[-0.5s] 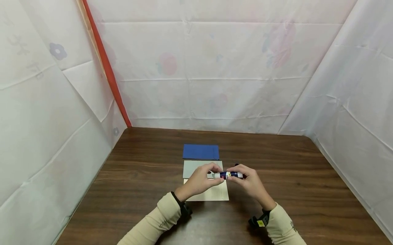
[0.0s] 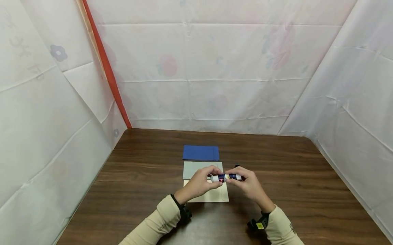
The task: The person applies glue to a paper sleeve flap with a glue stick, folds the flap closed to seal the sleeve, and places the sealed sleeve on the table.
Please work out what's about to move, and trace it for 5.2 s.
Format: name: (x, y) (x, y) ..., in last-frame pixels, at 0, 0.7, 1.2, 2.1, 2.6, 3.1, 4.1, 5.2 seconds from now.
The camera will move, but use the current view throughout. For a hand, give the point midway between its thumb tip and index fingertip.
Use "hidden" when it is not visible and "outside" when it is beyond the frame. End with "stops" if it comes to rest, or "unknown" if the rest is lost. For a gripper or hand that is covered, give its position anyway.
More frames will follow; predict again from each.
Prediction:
right hand: (221, 178) (220, 179) (219, 179) (217, 179) (219, 180) (221, 184) (219, 188) (219, 189)

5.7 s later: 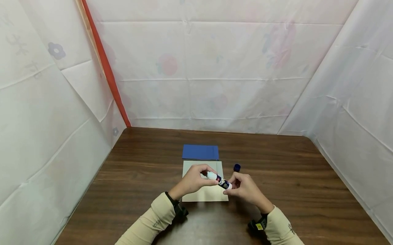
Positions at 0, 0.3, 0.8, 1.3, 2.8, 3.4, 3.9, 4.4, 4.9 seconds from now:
right hand: (221, 191) (218, 189) (219, 190) (220, 189) (219, 188) (220, 190) (219, 188) (219, 185) (218, 182)

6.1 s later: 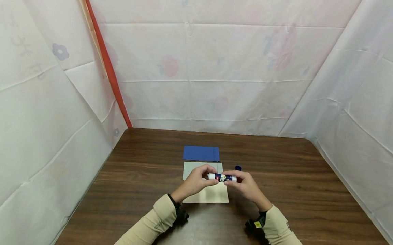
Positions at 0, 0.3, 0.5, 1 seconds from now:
purple and white glue stick: (222, 178) (229, 175) (233, 171) (240, 164)
left hand: (213, 179) (212, 176) (211, 174) (216, 170)
right hand: (219, 179) (224, 177) (229, 173) (237, 165)

